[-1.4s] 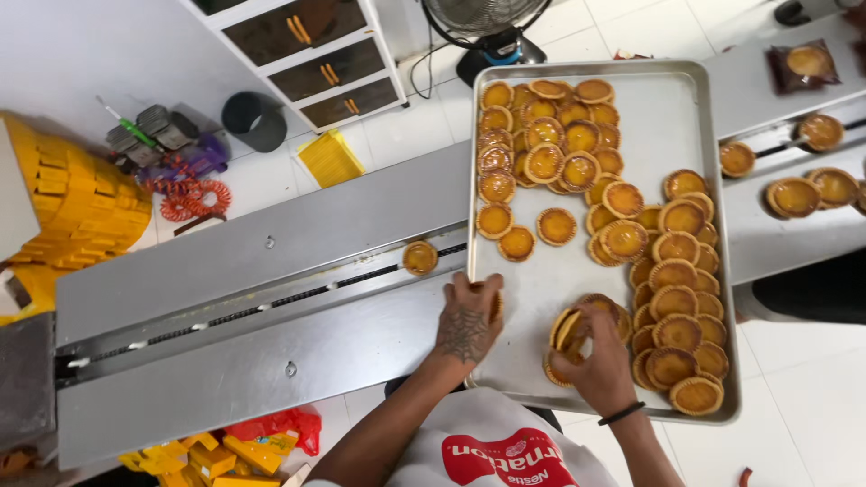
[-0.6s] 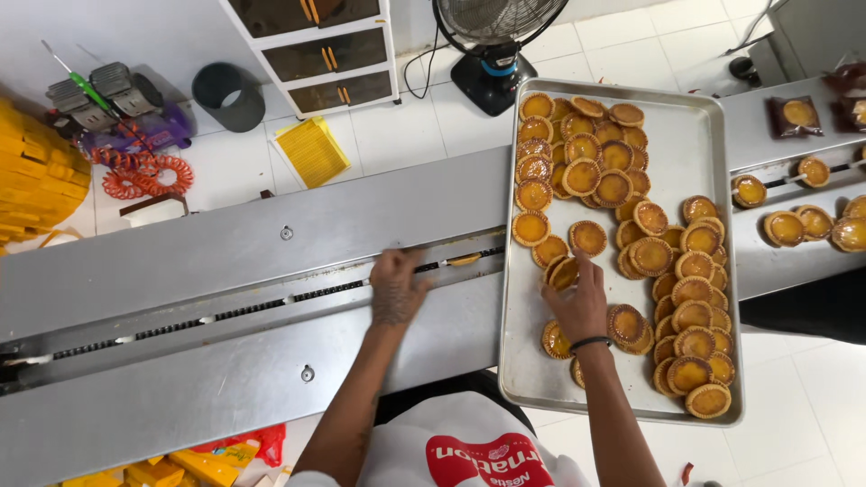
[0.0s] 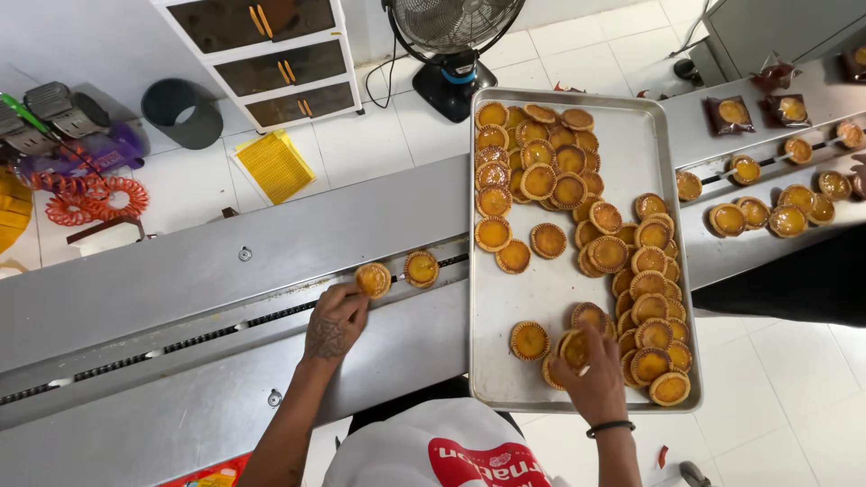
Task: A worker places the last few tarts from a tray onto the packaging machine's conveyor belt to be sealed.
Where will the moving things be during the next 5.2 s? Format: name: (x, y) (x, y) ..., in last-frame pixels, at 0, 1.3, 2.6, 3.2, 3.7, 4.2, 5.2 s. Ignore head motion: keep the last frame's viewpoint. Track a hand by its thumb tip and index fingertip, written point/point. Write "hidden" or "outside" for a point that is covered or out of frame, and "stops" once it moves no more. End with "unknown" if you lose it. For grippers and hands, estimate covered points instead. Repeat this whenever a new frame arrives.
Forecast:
golden egg tart: (492, 234) (492, 234) (492, 234) (500, 225) (489, 275) stops
golden egg tart: (511, 256) (511, 256) (499, 350) (398, 280) hidden hidden hidden
golden egg tart: (547, 241) (547, 241) (526, 327) hidden hidden hidden hidden
golden egg tart: (529, 341) (341, 300) hidden hidden hidden hidden hidden
golden egg tart: (575, 349) (410, 332) hidden hidden hidden hidden hidden
small stack of egg tarts: (589, 321) (589, 321) (589, 321) (577, 343) (544, 343) (511, 330) (368, 279)
left hand: (365, 308)/(370, 307) (376, 330)/(371, 303) (514, 382)/(512, 332) (516, 271)/(515, 271) (454, 292)/(433, 262) (393, 294)/(373, 277) (447, 400)/(448, 362)
right hand: (557, 368)/(580, 329) (416, 381)/(406, 309) (528, 354)/(518, 318) (571, 368)/(580, 334) (530, 364)/(547, 326) (494, 352)/(514, 315) (365, 310)/(363, 266)

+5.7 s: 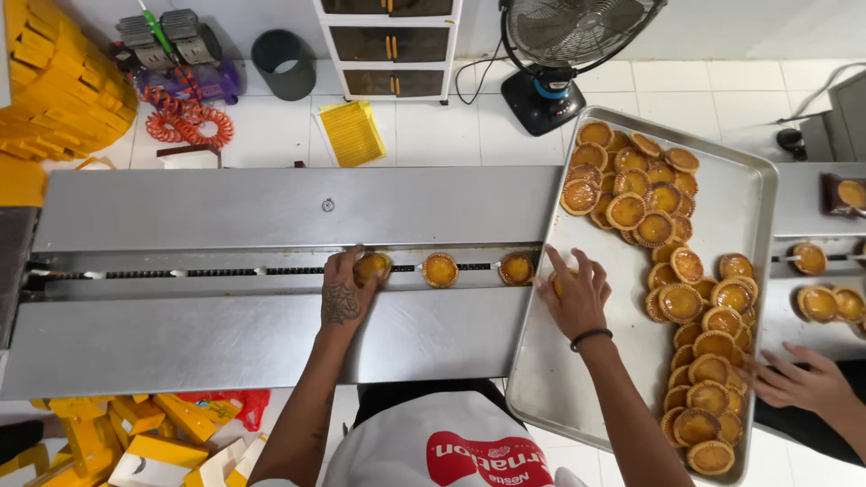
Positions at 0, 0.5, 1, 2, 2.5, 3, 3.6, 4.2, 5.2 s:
golden egg tart: hidden hidden (559, 362) (426, 265) (490, 264) hidden hidden hidden hidden
golden egg tart: hidden hidden hidden (544, 313) (547, 313) (456, 285) (455, 267) hidden hidden
small stack of egg tarts: hidden hidden (607, 340) (607, 340) (595, 341) (550, 287) (353, 268) hidden hidden
golden egg tart: hidden hidden (603, 251) (603, 251) (603, 251) (603, 251) (603, 251) (603, 251) (594, 291)
left hand: (380, 280)/(360, 255) (556, 247)/(572, 224) (595, 261)/(596, 256) (369, 311)/(360, 292) (527, 336)/(546, 310) (464, 311)/(453, 282) (317, 324)/(310, 309) (446, 299)/(451, 283) (497, 293)/(496, 265)
right hand: (546, 293)/(550, 257) (603, 239)/(633, 199) (571, 389)/(563, 350) (413, 290)/(425, 265) (579, 372)/(592, 321) (526, 306)/(551, 278) (353, 291)/(344, 259) (614, 220)/(645, 199) (625, 290)/(620, 259)

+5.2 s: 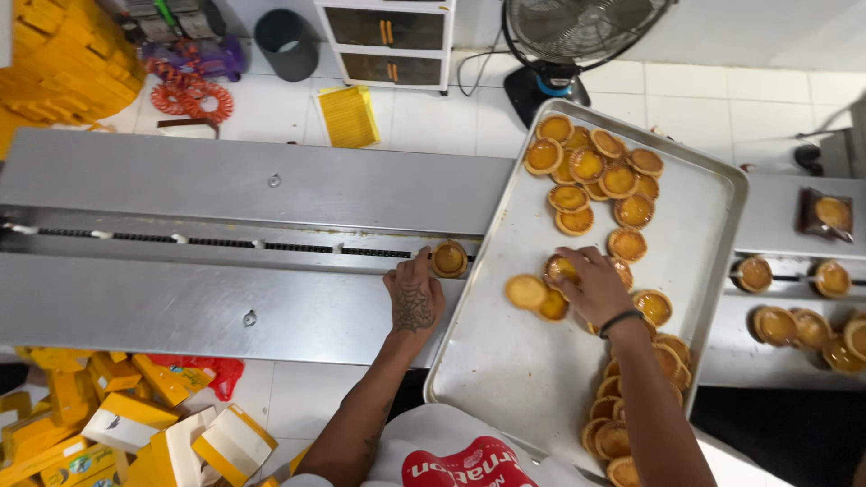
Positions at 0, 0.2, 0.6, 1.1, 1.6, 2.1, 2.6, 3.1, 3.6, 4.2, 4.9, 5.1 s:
golden egg tart: (526, 291) (494, 315) hidden hidden hidden hidden hidden hidden hidden hidden hidden hidden
golden egg tart: (551, 304) (551, 304) (488, 360) (494, 357) (348, 303) (293, 248) hidden hidden hidden hidden hidden hidden
golden egg tart: (562, 271) (524, 317) (520, 350) hidden hidden hidden hidden hidden hidden hidden hidden hidden
golden egg tart: hidden hidden (568, 298) (563, 295) (417, 256) (442, 261) hidden hidden hidden hidden hidden hidden
golden egg tart: (574, 218) (574, 218) (574, 218) (574, 218) (574, 218) (574, 218) (574, 218) (509, 242) (534, 267) (453, 246) (454, 261) hidden
golden egg tart: hidden hidden hidden hidden hidden hidden hidden (505, 346) (496, 356) (491, 380) (495, 374) (482, 331)
golden egg tart: hidden hidden hidden hidden hidden hidden hidden (567, 325) (567, 325) (567, 325) (570, 308) (554, 294)
left hand: (430, 284)/(431, 257) (490, 320)/(508, 279) (481, 355)/(483, 341) (475, 385)/(499, 370) (373, 323)/(340, 294) (322, 271)/(311, 248) (342, 277)/(327, 247) (506, 297)/(530, 259) (527, 298)/(541, 258) (470, 266)/(452, 234) (494, 406)/(521, 372) (487, 367)/(501, 343)
right hand: (561, 292)/(561, 260) (537, 330)/(533, 297) (514, 375)/(510, 338) (572, 325)/(564, 282) (424, 285)/(427, 244) (472, 296)/(485, 260) (542, 259)/(568, 213) (500, 371)/(499, 333) (496, 363)/(500, 327) (494, 425)/(502, 373) (555, 330)/(573, 298) (541, 321)/(561, 283)

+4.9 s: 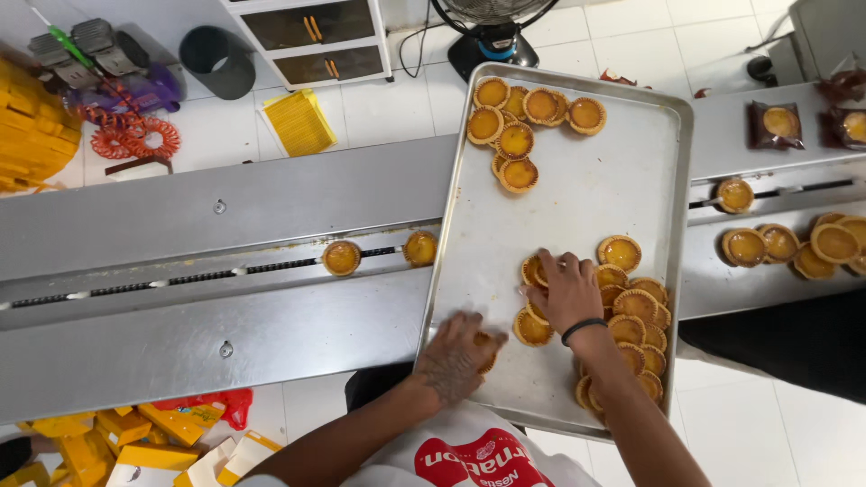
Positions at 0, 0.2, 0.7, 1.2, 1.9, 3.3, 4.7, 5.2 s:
golden egg tart: (483, 350) (462, 311) (472, 306) hidden hidden hidden hidden hidden
golden egg tart: (537, 272) (519, 261) (510, 310) (510, 310) (527, 290) (397, 257) hidden hidden
golden egg tart: hidden hidden hidden hidden hidden hidden (526, 292) (427, 345)
small stack of egg tarts: hidden hidden hidden hidden hidden hidden (574, 294) (388, 253)
left hand: (486, 382)/(504, 344) (471, 346)/(479, 319) (483, 352)/(495, 304) (452, 352)/(466, 325) (409, 283)/(403, 266) (521, 349)/(528, 326) (506, 348)/(546, 302) (445, 368)/(438, 333)
right hand: (533, 295)/(545, 260) (517, 289)/(531, 248) (524, 315)/(535, 261) (531, 328)/(532, 292) (519, 308)/(523, 267) (423, 237)/(406, 235) (571, 322)/(581, 270) (397, 281)/(384, 244)

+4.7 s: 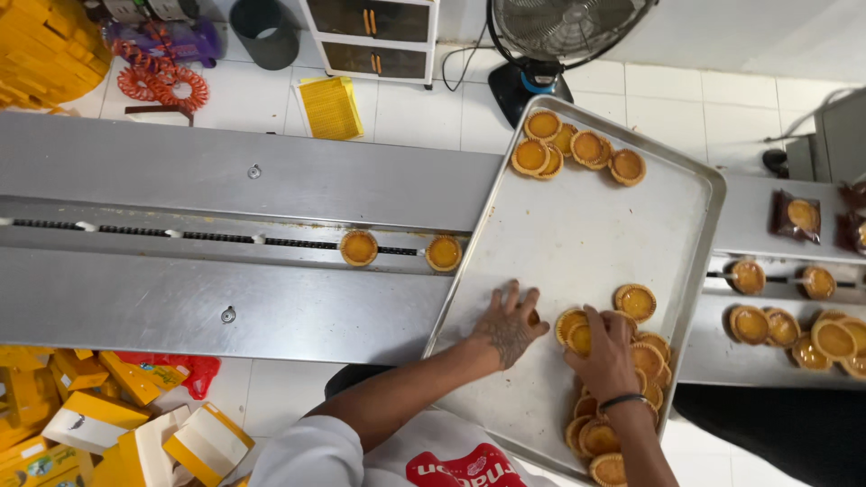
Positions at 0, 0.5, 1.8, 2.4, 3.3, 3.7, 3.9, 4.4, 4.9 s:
golden egg tart: (533, 319) (429, 351) hidden hidden hidden hidden hidden hidden hidden
small stack of egg tarts: (576, 331) (408, 252) hidden hidden hidden hidden hidden hidden hidden
small stack of egg tarts: (590, 147) (590, 147) (573, 144) (498, 309) (400, 300) (317, 242) hidden hidden hidden
small stack of egg tarts: (626, 166) (626, 166) hidden (536, 340) (427, 254) (388, 226) (336, 229) (319, 245) hidden
small stack of egg tarts: (532, 158) (532, 158) (532, 158) (532, 158) (532, 158) (532, 158) (532, 158) (532, 158) (582, 270)
left hand: (503, 370)/(550, 333) (442, 377)/(442, 341) (431, 324)/(447, 299) (416, 307)/(419, 264) (418, 320)/(399, 285) (344, 260)/(302, 222) (287, 262)/(262, 243) (284, 290)/(270, 271) (521, 267)/(526, 251)
right hand: (568, 358)/(588, 310) (411, 281)/(406, 243) (558, 161)/(578, 138) (526, 355)/(535, 320) (433, 273)/(426, 242) (378, 249)/(379, 212) (330, 258)/(326, 220) (468, 147)/(487, 115) (556, 273)/(579, 265)

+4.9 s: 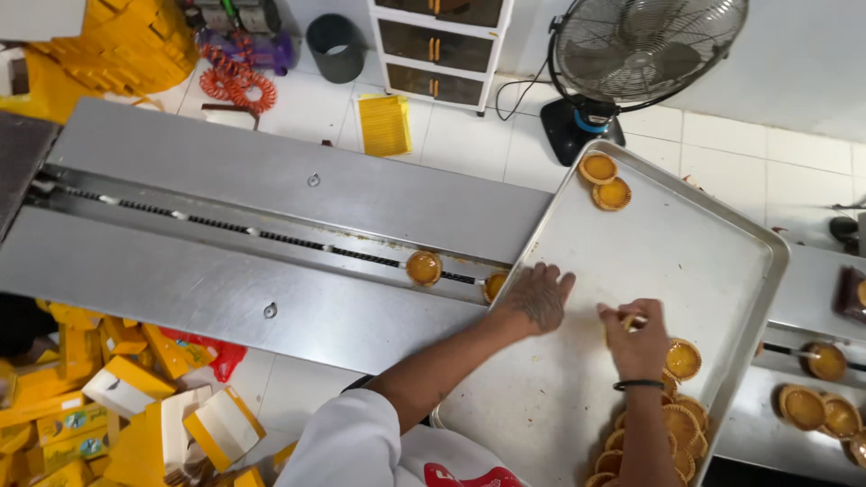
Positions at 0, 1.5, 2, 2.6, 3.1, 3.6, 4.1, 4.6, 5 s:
golden egg tart: (597, 168) (545, 289) (444, 324) hidden hidden hidden hidden hidden hidden
golden egg tart: (610, 193) (569, 304) (483, 285) (493, 294) hidden hidden hidden hidden hidden
golden egg tart: hidden hidden hidden hidden (564, 386) (545, 393) (531, 380) hidden hidden
golden egg tart: hidden (656, 386) (656, 386) (656, 386) (617, 383) (595, 375) (595, 375) (571, 344) hidden
small stack of egg tarts: hidden hidden hidden (648, 419) (583, 409) (588, 417) (585, 416) (623, 423) (618, 393)
golden egg tart: hidden hidden hidden hidden hidden hidden (576, 418) (576, 418) (584, 437)
left hand: (561, 310)/(567, 294) (513, 365)/(538, 313) (452, 346)/(454, 317) (453, 281)/(449, 269) (458, 301)/(454, 287) (499, 295)/(497, 290) (529, 400)/(548, 379) (546, 374)/(574, 343) (558, 434)/(568, 421)
right hand: (596, 321)/(622, 316) (550, 320)/(560, 272) (478, 311)/(485, 273) (623, 406)/(673, 394) (556, 418)/(605, 386) (541, 433)/(608, 400) (553, 442)/(584, 400) (591, 435)/(641, 398) (599, 406)/(627, 378)

